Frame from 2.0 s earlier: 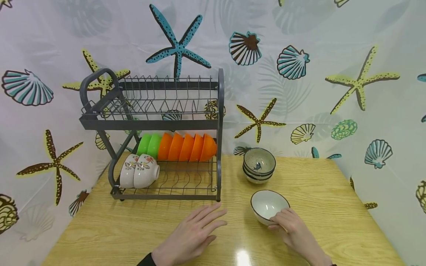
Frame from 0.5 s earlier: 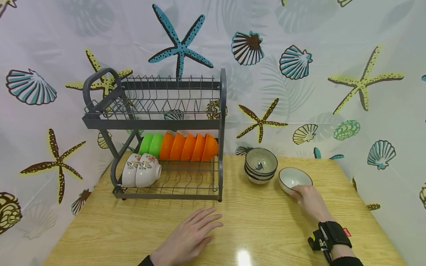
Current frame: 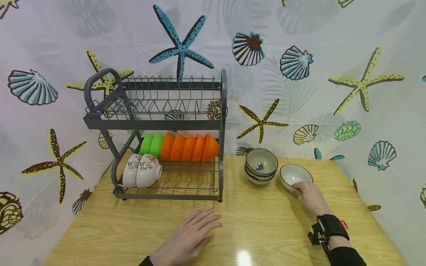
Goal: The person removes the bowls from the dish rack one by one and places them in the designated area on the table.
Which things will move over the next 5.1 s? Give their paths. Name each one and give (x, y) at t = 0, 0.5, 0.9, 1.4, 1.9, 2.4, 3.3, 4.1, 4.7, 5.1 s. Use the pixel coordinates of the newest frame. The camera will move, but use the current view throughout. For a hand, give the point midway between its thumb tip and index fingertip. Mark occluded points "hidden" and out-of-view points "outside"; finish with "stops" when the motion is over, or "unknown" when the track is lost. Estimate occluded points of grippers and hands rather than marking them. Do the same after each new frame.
white floral ceramic bowl: (148, 171) (148, 171) (148, 171) (148, 171) (148, 171) (148, 171) (149, 170) (151, 168) (156, 169) (173, 172)
left hand: (218, 227) (216, 224) (210, 215) (195, 200) (173, 182) (158, 173) (151, 169) (153, 166) (158, 168) (175, 177)
right hand: (289, 187) (288, 187) (287, 190) (281, 200) (274, 209) (272, 213) (271, 216) (266, 216) (253, 215) (247, 211)

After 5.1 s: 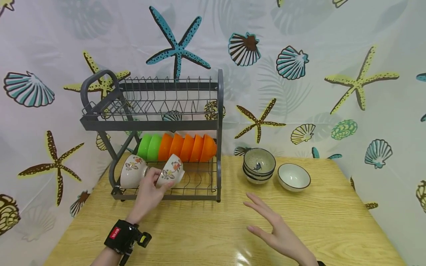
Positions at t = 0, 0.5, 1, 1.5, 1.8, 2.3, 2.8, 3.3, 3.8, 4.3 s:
white floral ceramic bowl: (171, 172) (189, 179) (205, 188) (219, 201) (224, 206) (227, 209) (230, 209) (243, 205) (269, 188) (287, 176)
left hand: (173, 177) (190, 189) (204, 203) (214, 217) (217, 219) (219, 221) (221, 222) (221, 213) (215, 214) (211, 218)
right hand: (245, 211) (247, 203) (246, 198) (242, 199) (236, 206) (233, 227) (235, 229) (247, 223) (268, 205) (282, 189)

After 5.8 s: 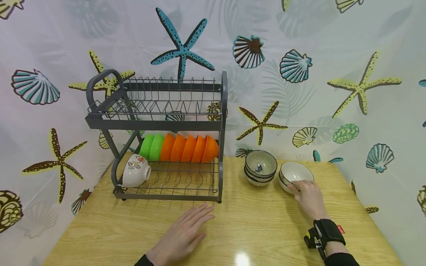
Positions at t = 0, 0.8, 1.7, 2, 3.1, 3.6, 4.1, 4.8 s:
white floral ceramic bowl: (136, 171) (136, 171) (136, 171) (136, 171) (137, 170) (137, 170) (143, 172) (170, 182)
left hand: (212, 221) (207, 213) (177, 186) (165, 179) (138, 162) (140, 163) (145, 167) (175, 184)
right hand: (286, 183) (286, 188) (278, 209) (277, 211) (269, 215) (268, 216) (265, 214) (258, 216)

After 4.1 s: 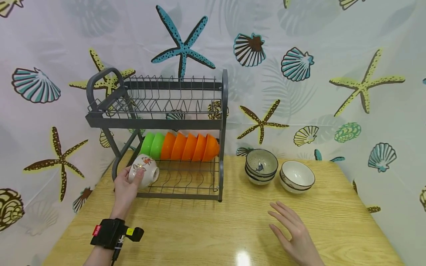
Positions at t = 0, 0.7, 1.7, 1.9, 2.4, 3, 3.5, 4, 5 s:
white floral ceramic bowl: (144, 171) (170, 180) (214, 208) (219, 211) (224, 215) (242, 209) (268, 198) (288, 183) (302, 169)
left hand: (146, 166) (175, 183) (217, 222) (222, 225) (226, 232) (225, 220) stops
right hand: (266, 213) (259, 216) (229, 214) (224, 219) (228, 233) (243, 227) (265, 215) (281, 199) (293, 179)

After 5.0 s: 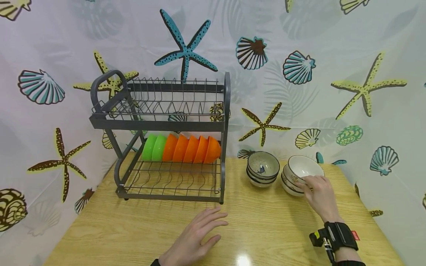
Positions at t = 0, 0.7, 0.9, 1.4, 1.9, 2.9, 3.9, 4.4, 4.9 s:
green plastic bowl: (148, 148) (148, 148) (148, 148) (148, 148) (148, 148) (150, 146) (149, 145) (145, 142) (143, 139)
left hand: (225, 225) (214, 212) (203, 197) (171, 163) (153, 146) (152, 142) (150, 144) (145, 139) (143, 136)
right hand: (295, 181) (290, 179) (291, 179) (285, 185) (272, 196) (267, 213) (272, 215) stops

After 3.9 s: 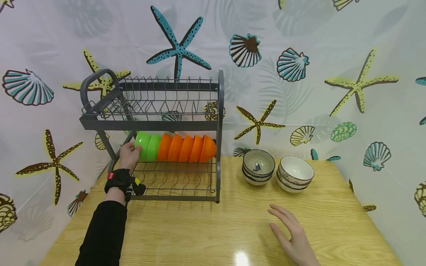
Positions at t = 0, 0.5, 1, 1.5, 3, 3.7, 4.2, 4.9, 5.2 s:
green plastic bowl: (142, 146) (138, 142) (136, 140) (142, 143) (201, 180) (223, 196) (235, 200) (259, 209) (260, 212)
left hand: (144, 144) (139, 139) (136, 136) (142, 143) (201, 194) (218, 212) (228, 211) (220, 212) (218, 212)
right hand: (267, 213) (267, 213) (268, 211) (265, 209) (243, 186) (233, 181) (246, 187) (270, 201) (269, 202)

